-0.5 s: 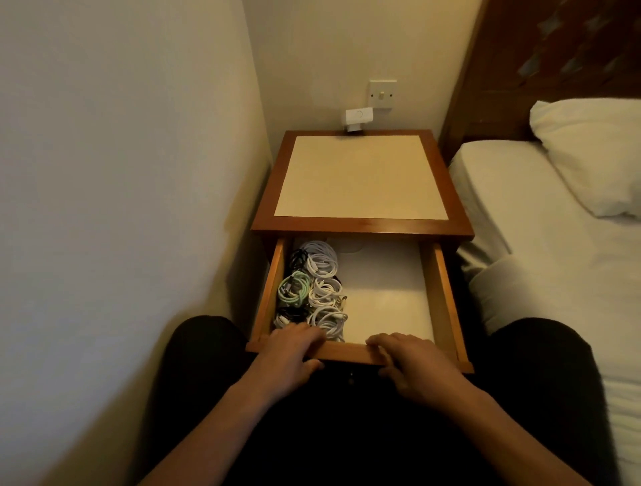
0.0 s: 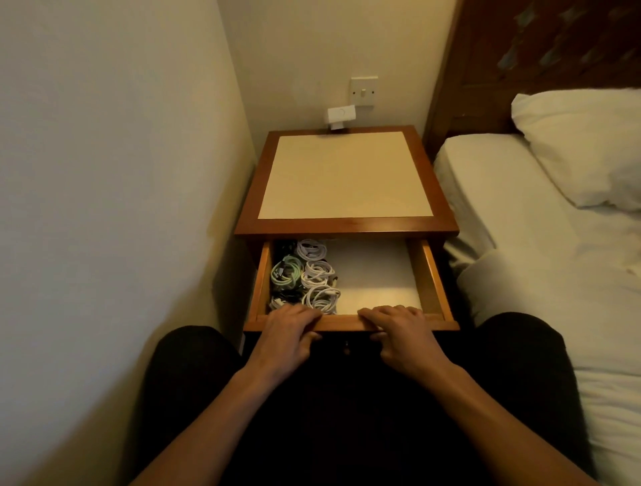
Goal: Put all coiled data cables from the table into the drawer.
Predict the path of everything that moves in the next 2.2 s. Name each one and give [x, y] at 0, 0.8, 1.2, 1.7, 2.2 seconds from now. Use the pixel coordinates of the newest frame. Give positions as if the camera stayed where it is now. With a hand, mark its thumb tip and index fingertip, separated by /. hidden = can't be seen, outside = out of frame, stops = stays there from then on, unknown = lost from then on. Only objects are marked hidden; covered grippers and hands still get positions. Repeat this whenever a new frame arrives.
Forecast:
wooden nightstand drawer: [353, 295] [348, 274] [348, 277] [349, 270] [346, 250]
left hand: [321, 330]/[324, 304] [271, 285]/[255, 264] [272, 289]/[256, 283] [276, 275]/[259, 272] [278, 246]/[274, 263]
right hand: [372, 334]/[356, 303] [369, 305]/[363, 286] [339, 306]/[340, 321] [341, 296]/[334, 308] [342, 264]/[338, 267]

